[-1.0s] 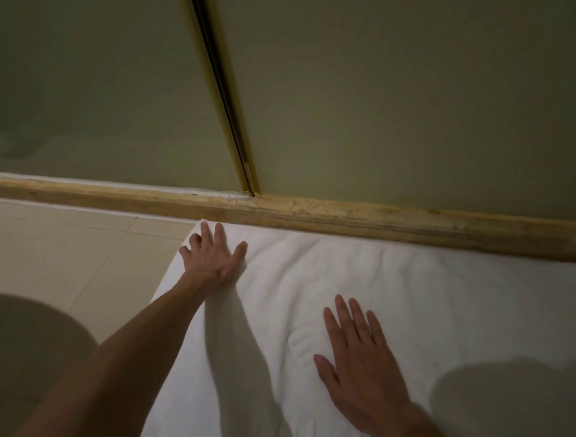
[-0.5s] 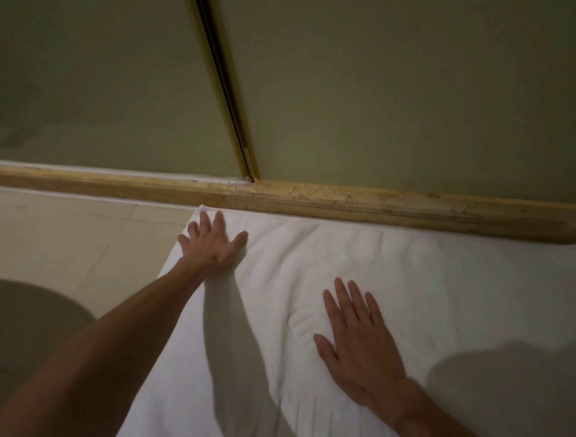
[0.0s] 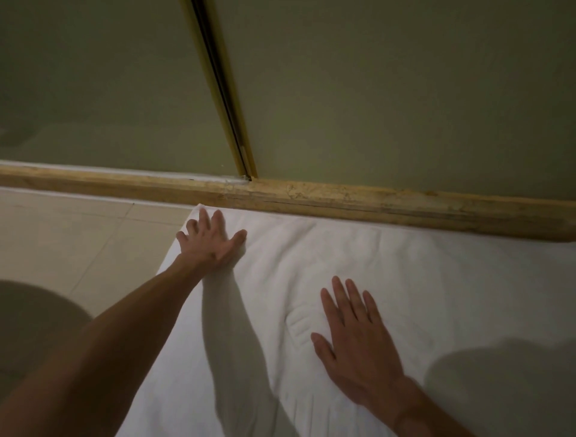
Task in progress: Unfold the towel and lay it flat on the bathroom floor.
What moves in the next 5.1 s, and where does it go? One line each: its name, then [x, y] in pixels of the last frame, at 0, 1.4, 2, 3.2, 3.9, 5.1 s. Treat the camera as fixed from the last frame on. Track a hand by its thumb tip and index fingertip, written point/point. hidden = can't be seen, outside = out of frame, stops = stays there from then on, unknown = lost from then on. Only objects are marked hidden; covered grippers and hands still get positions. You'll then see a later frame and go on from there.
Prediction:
white towel: [371, 338] [361, 389] [353, 400] [368, 399] [354, 365] [347, 351]
left hand: [243, 232]/[219, 216] outside/[126, 405] outside outside [529, 384]/[514, 320] [520, 379]/[506, 317]
right hand: [316, 334]/[327, 296] outside/[221, 394] outside outside outside [519, 269]/[543, 251]

